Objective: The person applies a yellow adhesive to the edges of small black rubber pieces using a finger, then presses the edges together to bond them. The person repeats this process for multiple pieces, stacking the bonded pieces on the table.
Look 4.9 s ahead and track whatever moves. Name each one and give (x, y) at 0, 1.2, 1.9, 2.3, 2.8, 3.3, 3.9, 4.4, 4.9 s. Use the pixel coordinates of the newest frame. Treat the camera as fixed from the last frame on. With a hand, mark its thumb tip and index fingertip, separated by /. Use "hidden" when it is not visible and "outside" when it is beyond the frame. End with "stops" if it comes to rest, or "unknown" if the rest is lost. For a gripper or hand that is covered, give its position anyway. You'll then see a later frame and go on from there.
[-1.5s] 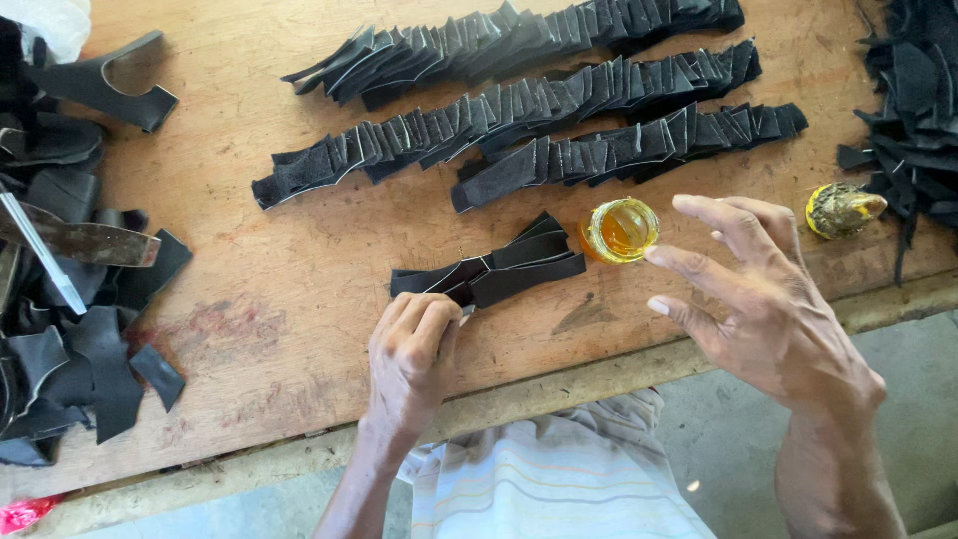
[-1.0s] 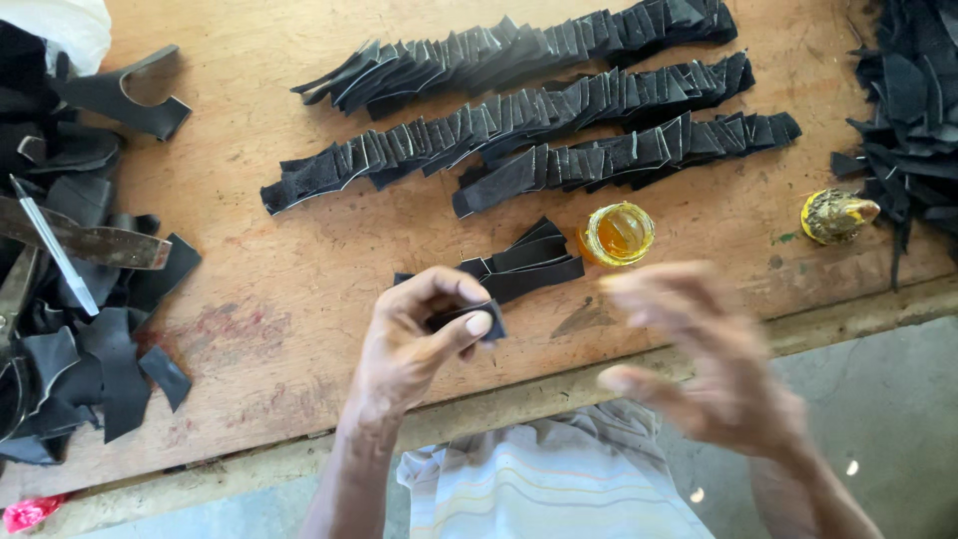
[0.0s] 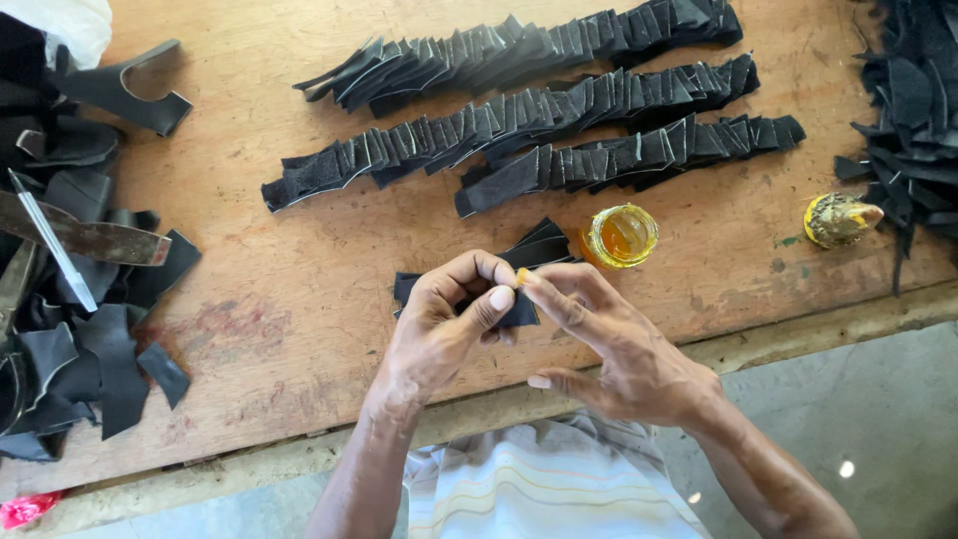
small black rubber piece: (506, 308) (497, 180) stops
small black rubber piece: hidden (538, 277) (534, 281) (534, 283) (463, 291) (517, 303) (525, 310) (526, 312) (456, 221)
left hand: (508, 290)/(513, 289) (490, 308)/(509, 273) (506, 307)/(508, 287) (492, 315)/(509, 289) (466, 302)/(455, 271) (509, 297)/(519, 276) (511, 302)/(522, 282) (514, 308)/(524, 288) (464, 242)/(454, 224)
right hand: (538, 386)/(530, 283) (647, 360)/(658, 297) (630, 298)/(645, 262) (681, 296)/(718, 243) (649, 349)/(669, 276) (561, 399)/(561, 294) (543, 389)/(550, 290) (539, 394)/(551, 285) (636, 372)/(655, 287)

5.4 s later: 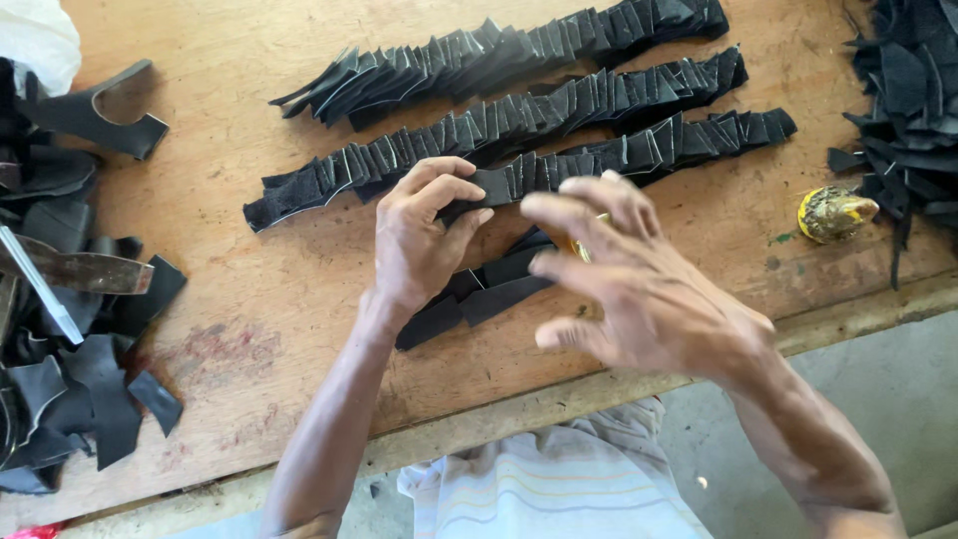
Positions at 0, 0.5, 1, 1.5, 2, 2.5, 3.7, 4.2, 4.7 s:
small black rubber piece: (503, 296) (503, 296) (510, 298) (455, 343) (487, 340) (483, 350) (530, 335) (454, 229) (454, 206)
left hand: (489, 213)/(476, 194) (458, 295)/(448, 285) (483, 328)/(469, 300) (467, 317)/(453, 288) (492, 326)/(493, 275) (493, 330)/(457, 272) (510, 342)/(484, 304) (475, 256)/(460, 225) (460, 245)/(453, 229)
right hand: (539, 340)/(548, 264) (648, 339)/(653, 265) (608, 303)/(606, 239) (664, 318)/(678, 255) (567, 420)/(552, 317) (543, 407)/(526, 331) (546, 343)/(583, 242) (747, 304)/(869, 189) unknown

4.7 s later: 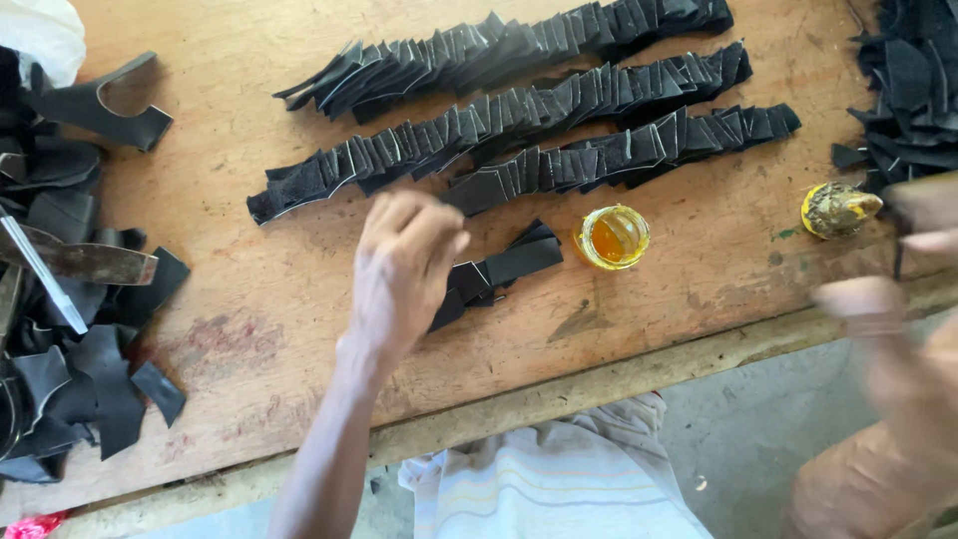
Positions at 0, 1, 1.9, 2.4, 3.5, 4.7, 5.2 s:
small black rubber piece: (448, 308) (454, 303) (507, 307) (508, 317) (465, 199) stops
small black rubber piece: hidden hidden hidden hidden (468, 285) (467, 303) (506, 312)
left hand: (463, 240)/(456, 224) (458, 312)/(453, 293) (508, 304)/(509, 286) (507, 306)/(510, 290) (477, 237)/(470, 218) (464, 300)/(467, 280) (506, 308)/(511, 283)

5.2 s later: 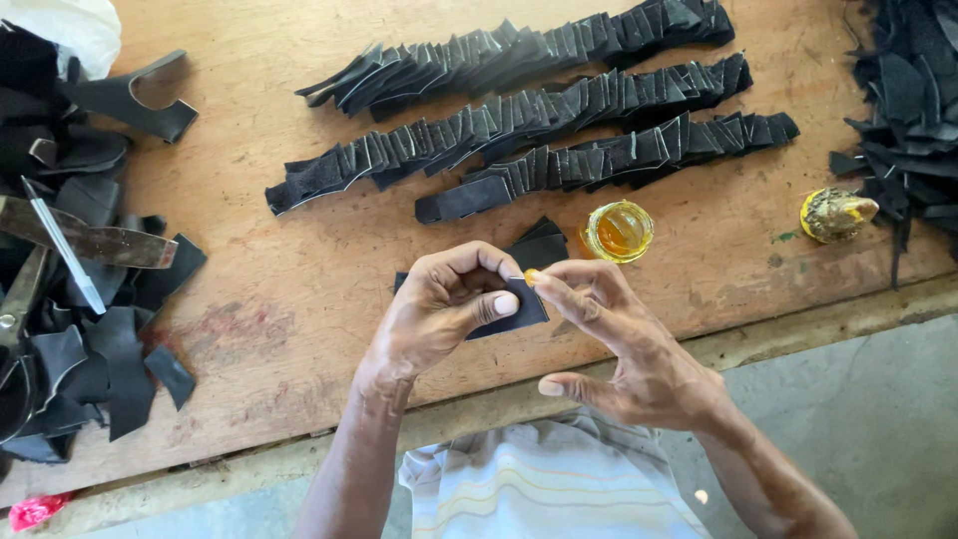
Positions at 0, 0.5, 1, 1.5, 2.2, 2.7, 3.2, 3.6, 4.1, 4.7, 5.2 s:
small black rubber piece: (512, 307) (504, 297) (513, 300) (456, 219) (447, 207) stops
small black rubber piece: (537, 252) (537, 252) (537, 252) (537, 252) (533, 255) (527, 266) (455, 270) (500, 285) (504, 294) (512, 300) (492, 282)
left hand: (512, 302)/(517, 280) (506, 295)/(509, 270) (512, 292)/(512, 274) (471, 237)/(454, 218) (514, 279)/(505, 251) (514, 284)/(511, 262) (473, 286)/(478, 268) (497, 289)/(507, 271) (502, 291)/(515, 278) (509, 294)/(521, 283) (478, 270)/(493, 262)
right hand: (548, 395)/(540, 283) (545, 390)/(538, 297) (536, 385)/(533, 283) (664, 374)/(679, 300) (628, 312)/(626, 242) (642, 311)/(639, 254) (728, 337)/(795, 252) (558, 402)/(559, 291) (544, 388)/(536, 304) (536, 377)/(535, 286) (549, 403)/(540, 323)

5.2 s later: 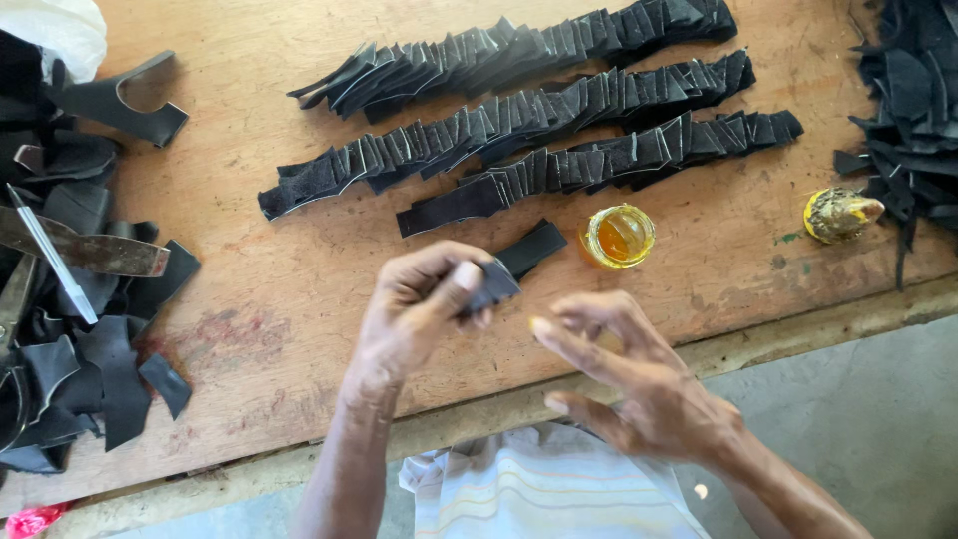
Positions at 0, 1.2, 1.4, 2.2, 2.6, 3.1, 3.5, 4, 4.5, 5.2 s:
small black rubber piece: (491, 286) (457, 203) (457, 203) (457, 203) (457, 203) (457, 203) (457, 203) (457, 203) (457, 203) hidden
small black rubber piece: hidden (458, 279) (457, 279) (452, 283) (418, 293) (499, 324) (498, 319) (501, 325) (415, 243) (433, 209)
left hand: (477, 274)/(492, 264) (454, 293)/(449, 261) (455, 293)/(451, 265) (456, 293)/(443, 274) (448, 293)/(452, 278) (498, 313)/(509, 301) (494, 306)/(506, 295) (497, 311)/(507, 303) (440, 246)/(445, 231) (500, 296)/(479, 251)
right hand: (550, 407)/(540, 328) (627, 309)/(623, 239) (614, 299)/(609, 240) (730, 318)/(777, 242) (612, 376)/(620, 291) (531, 408)/(520, 296) (535, 390)/(529, 293) (527, 394)/(515, 293) (589, 399)/(581, 332) (632, 315)/(628, 243)

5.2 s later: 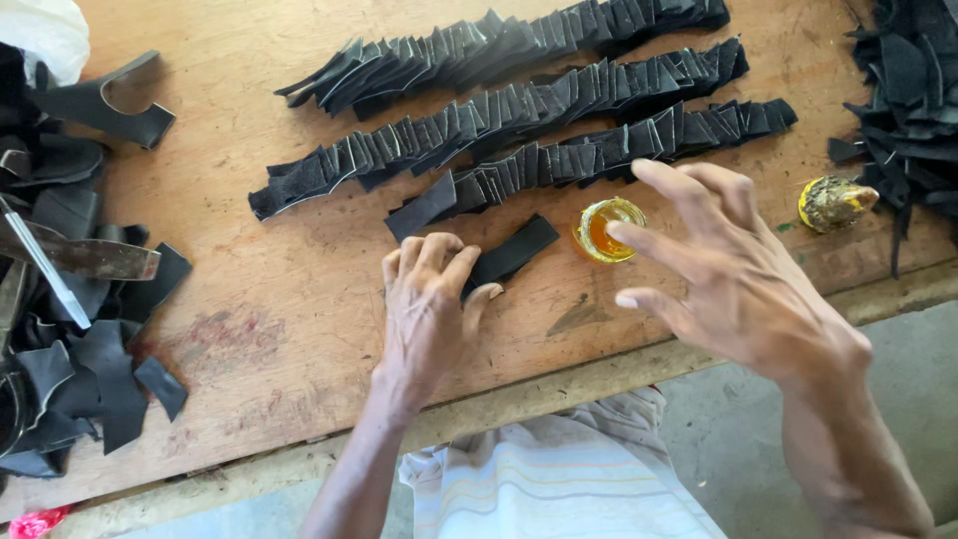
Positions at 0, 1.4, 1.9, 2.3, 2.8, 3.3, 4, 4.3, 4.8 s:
small black rubber piece: (509, 253) (483, 321) (480, 323) (476, 317) (393, 232) (424, 210) (414, 208) stops
small black rubber piece: (448, 287) (448, 287) (448, 287) (448, 287) (448, 287) (448, 287) (467, 288) (466, 292) (496, 318)
left hand: (495, 291)/(474, 247) (493, 321)/(472, 285) (491, 324)/(470, 286) (483, 311)/(468, 289) (424, 232)/(401, 220) (458, 238)/(434, 203) (470, 299)/(468, 270) (473, 296)/(467, 280) (497, 311)/(500, 285)
right hand: (627, 308)/(623, 235) (549, 410)/(533, 302) (541, 398)/(523, 315) (547, 411)/(525, 324) (655, 376)/(661, 304) (678, 351)/(696, 269) (613, 288)/(605, 232) (655, 309)/(661, 255) (544, 404)/(531, 293)

